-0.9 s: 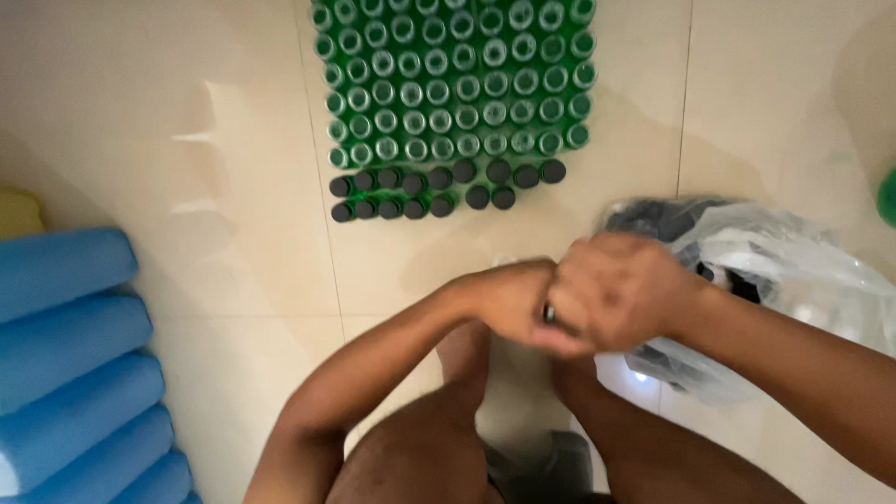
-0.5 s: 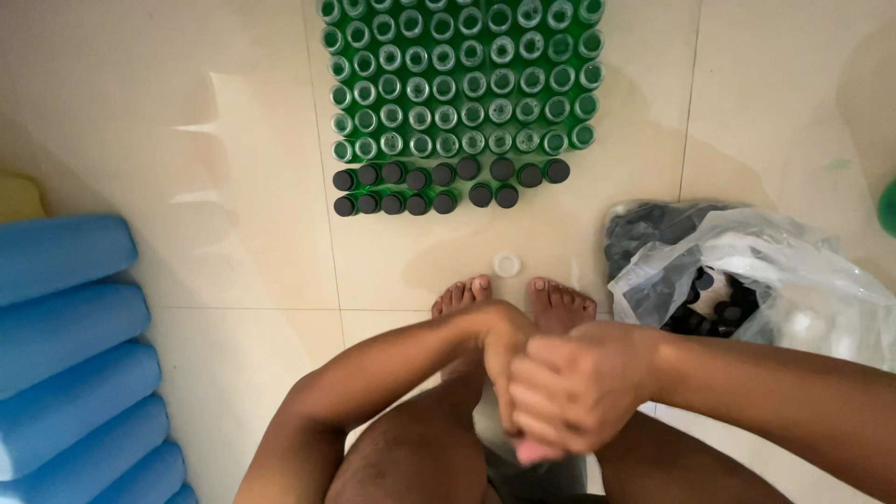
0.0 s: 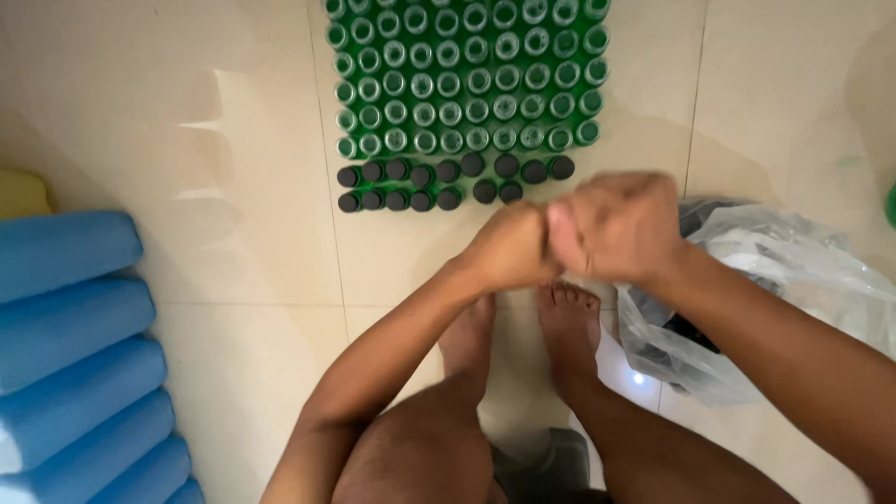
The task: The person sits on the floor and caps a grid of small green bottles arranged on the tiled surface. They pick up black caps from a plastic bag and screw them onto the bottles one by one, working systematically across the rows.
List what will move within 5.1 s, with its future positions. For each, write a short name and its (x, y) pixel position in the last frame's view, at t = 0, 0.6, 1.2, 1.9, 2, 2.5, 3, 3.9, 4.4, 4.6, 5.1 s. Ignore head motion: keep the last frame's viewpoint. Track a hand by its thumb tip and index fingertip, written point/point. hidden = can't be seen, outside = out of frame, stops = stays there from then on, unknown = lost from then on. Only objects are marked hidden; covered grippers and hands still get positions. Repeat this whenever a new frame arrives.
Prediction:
small green bottle with black cap: (587, 246) (606, 213) (591, 166) stops
left hand: (564, 267)/(551, 254) (548, 279)/(545, 226) (416, 262)/(423, 259) (347, 214)/(333, 185) (349, 219)/(327, 187) (367, 215)/(341, 188) (372, 213)/(350, 192) (370, 218)/(351, 195) (361, 224)/(342, 194) (329, 213)/(315, 187) (355, 185)/(338, 166)
right hand: (550, 218)/(585, 233) (599, 215)/(640, 201) (587, 180)/(609, 156) (586, 171)/(632, 117) (569, 154)/(595, 111) (390, 200)/(402, 194) (382, 200)/(387, 193) (372, 210)/(373, 194) (362, 210)/(369, 185) (363, 171)/(368, 161) (379, 187)/(374, 156)

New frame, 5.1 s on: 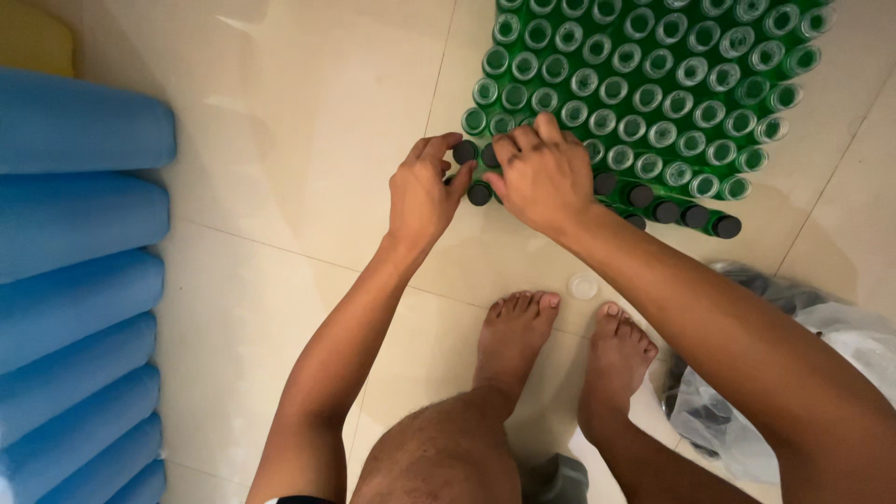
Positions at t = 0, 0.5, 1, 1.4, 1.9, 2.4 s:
left hand: (470, 165)/(458, 139) (468, 165)/(456, 138) (469, 165)/(456, 140) (469, 166)/(455, 141) (472, 164)/(453, 138) (502, 207)/(499, 182)
right hand: (492, 174)/(500, 141) (488, 169)/(499, 145) (487, 173)/(498, 147) (486, 174)/(495, 147) (491, 173)/(501, 144) (530, 164)/(542, 158)

